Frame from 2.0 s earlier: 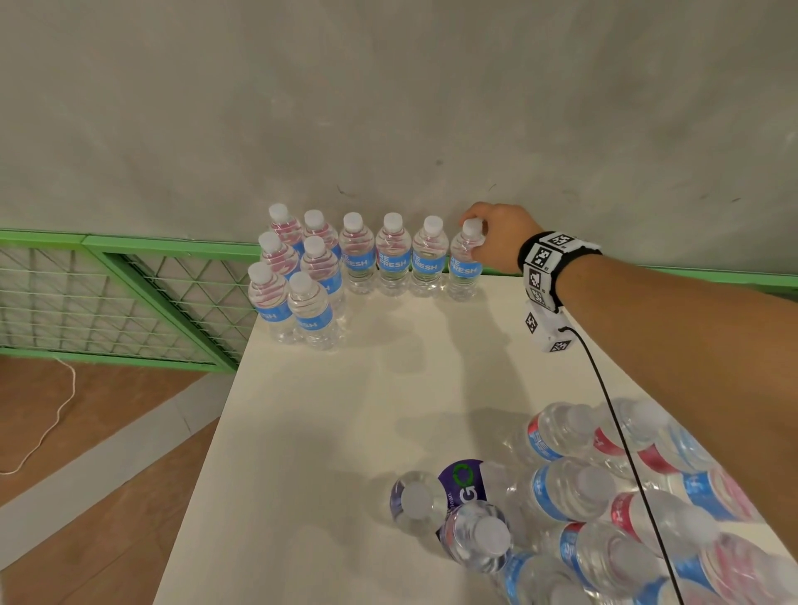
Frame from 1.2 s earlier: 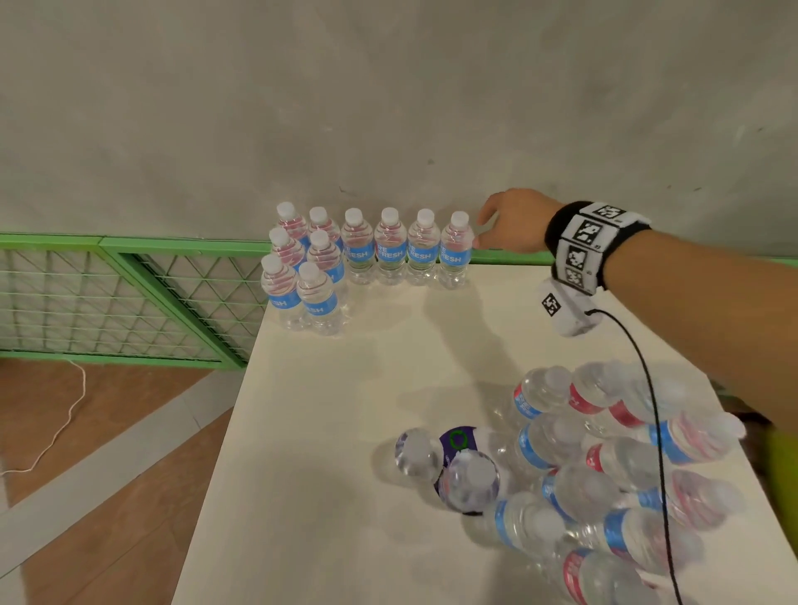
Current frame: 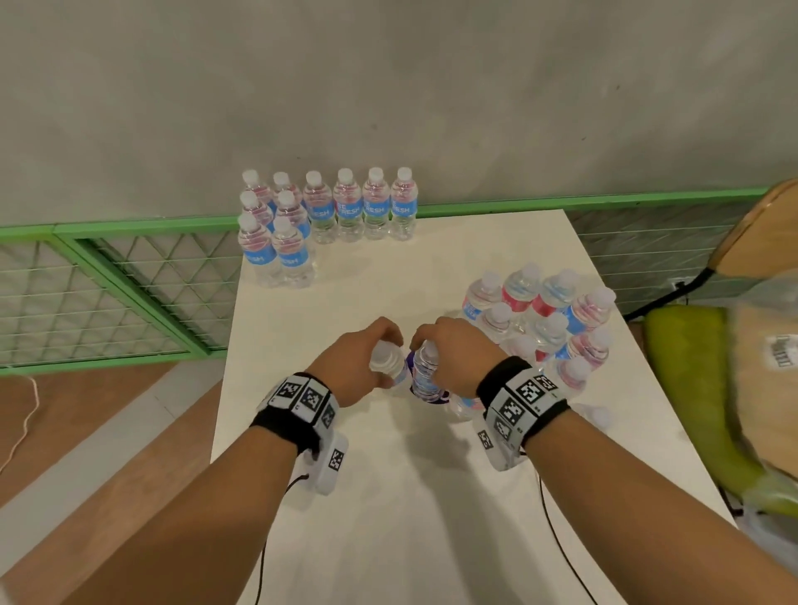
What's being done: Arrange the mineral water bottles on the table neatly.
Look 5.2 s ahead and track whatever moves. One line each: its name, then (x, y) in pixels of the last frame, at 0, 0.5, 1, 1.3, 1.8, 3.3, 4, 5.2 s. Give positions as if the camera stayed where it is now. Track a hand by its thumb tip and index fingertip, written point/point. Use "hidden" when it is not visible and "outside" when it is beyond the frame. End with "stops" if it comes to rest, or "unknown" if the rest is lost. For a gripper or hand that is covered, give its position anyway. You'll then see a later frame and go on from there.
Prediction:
small clear water bottle: (425, 371) (366, 297) (344, 235) (329, 225) stops
small clear water bottle: (388, 363) (292, 318) (293, 310) (293, 310) (293, 309) hidden hidden hidden
left hand: (397, 382)/(399, 345) (302, 325)/(287, 294) (291, 308)/(281, 280) stops
right hand: (436, 369)/(415, 347) (368, 301)/(354, 277) (341, 231)/(334, 206) (325, 223)/(318, 193) (330, 215)/(318, 187) unknown

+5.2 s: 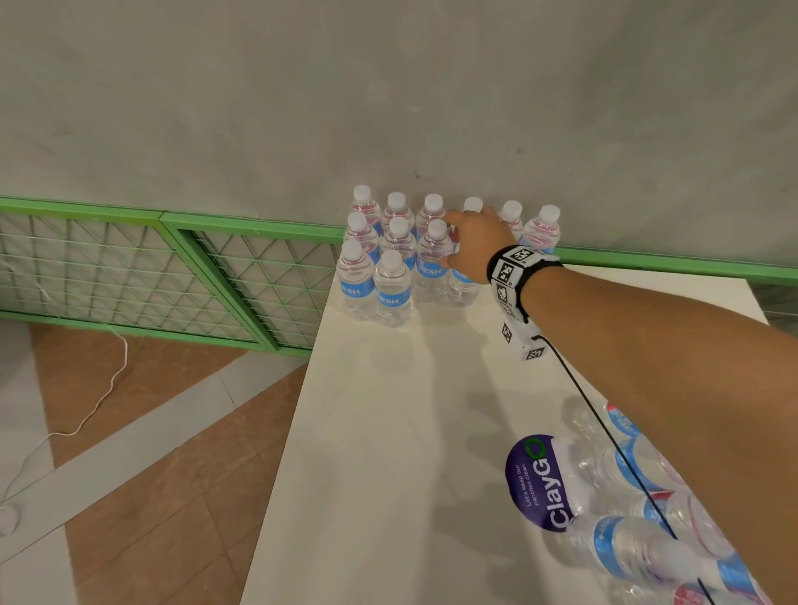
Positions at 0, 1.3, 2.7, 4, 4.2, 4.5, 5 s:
small clear water bottle: hidden hidden outside (540, 345) (528, 304) (511, 272) (509, 265)
small clear water bottle: outside outside (669, 577) (427, 365) (429, 347) stops

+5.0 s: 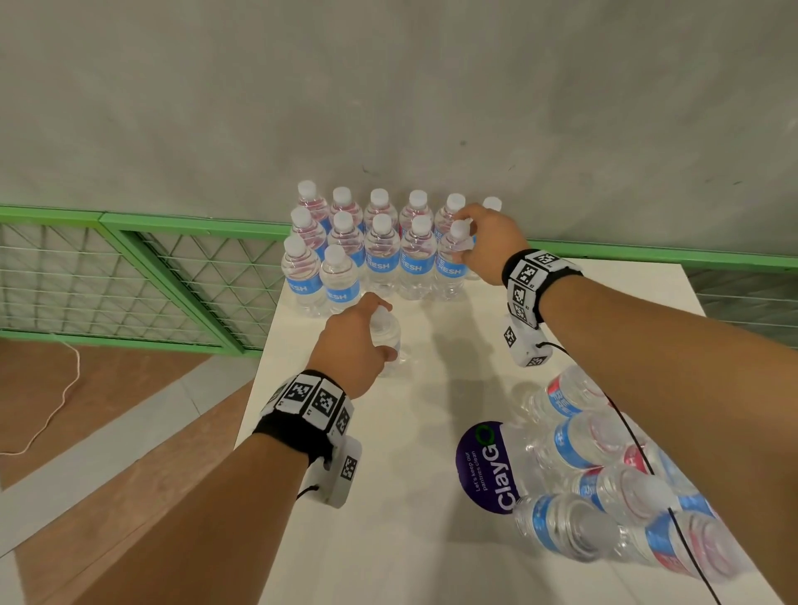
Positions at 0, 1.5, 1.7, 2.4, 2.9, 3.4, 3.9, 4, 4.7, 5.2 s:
small clear water bottle: (385, 339) hidden hidden hidden hidden hidden (482, 276) (482, 276) (487, 266) (490, 258)

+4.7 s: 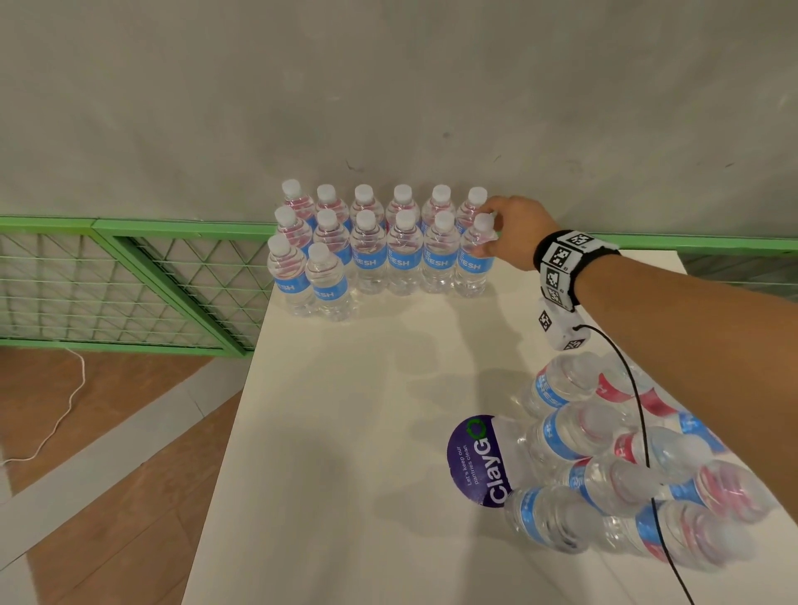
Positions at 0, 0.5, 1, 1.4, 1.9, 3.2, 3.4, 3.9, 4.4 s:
small clear water bottle: (726, 490) (726, 490) (726, 490) (752, 528) outside (363, 289) (361, 287) (364, 281) (366, 281)
small clear water bottle: (683, 533) (683, 533) (683, 533) (717, 594) outside (303, 331) (305, 329) stops

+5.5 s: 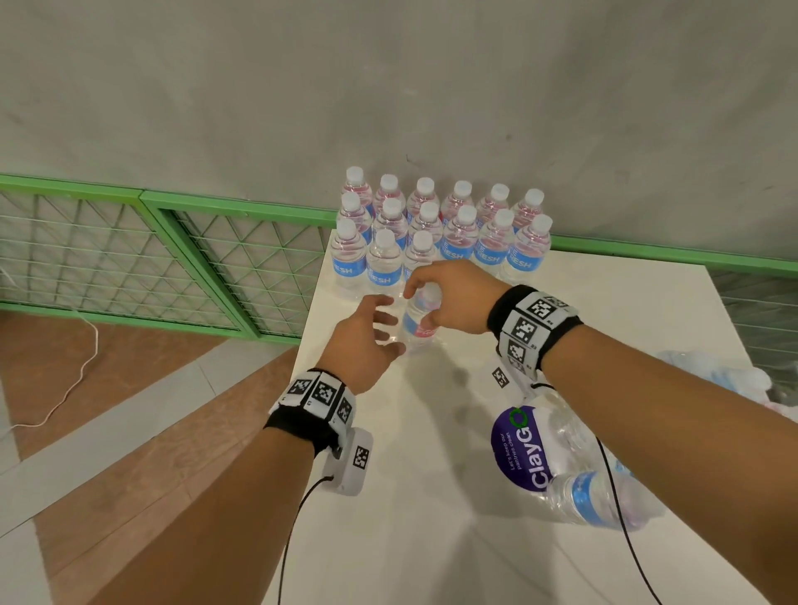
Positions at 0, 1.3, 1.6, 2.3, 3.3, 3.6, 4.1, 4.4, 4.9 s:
small clear water bottle: (421, 313) hidden hidden hidden (456, 274) stops
small clear water bottle: (656, 478) (656, 478) (656, 478) (656, 478) (656, 478) (656, 478) (658, 480) (674, 530) (543, 424)
small clear water bottle: (598, 499) (598, 499) (598, 499) (598, 499) (598, 499) (598, 499) (614, 491) (600, 536) (428, 403)

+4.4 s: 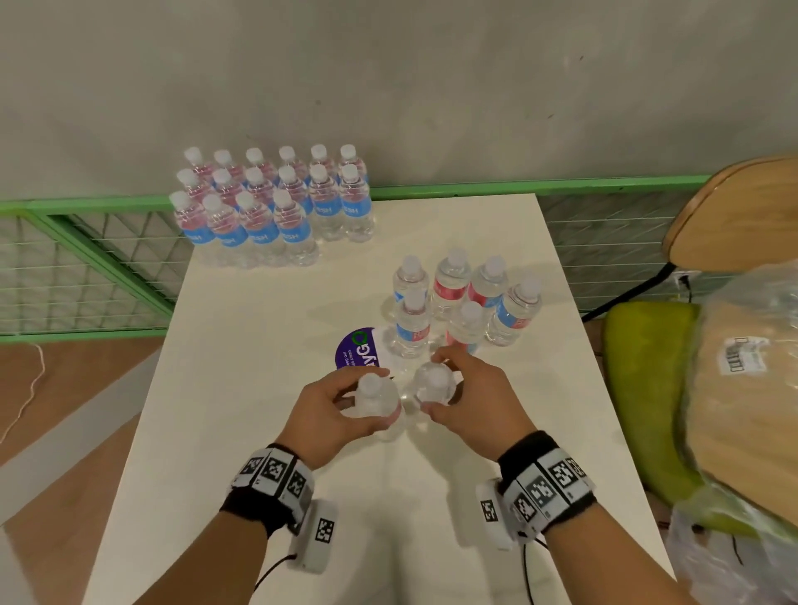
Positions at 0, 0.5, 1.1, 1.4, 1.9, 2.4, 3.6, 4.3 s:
small clear water bottle: (434, 385) (326, 323) (331, 235) (321, 228) (319, 225) (323, 224) (315, 220) (311, 213)
small clear water bottle: (377, 399) (249, 327) (261, 276) (262, 276) (265, 276) (270, 270) (271, 269) hidden
left hand: (394, 423)/(386, 377) (260, 333)/(250, 298) (263, 277)/(254, 245) (266, 278)/(256, 245) (266, 277)/(256, 244) (273, 271)/(260, 239) (273, 269)/(260, 238) unknown
right hand: (422, 408)/(432, 364) (311, 334)/(323, 299) (333, 230)/(330, 210) (312, 230)/(321, 197) (317, 228)/(311, 200) (330, 218)/(314, 195) (313, 215)/(312, 183) unknown

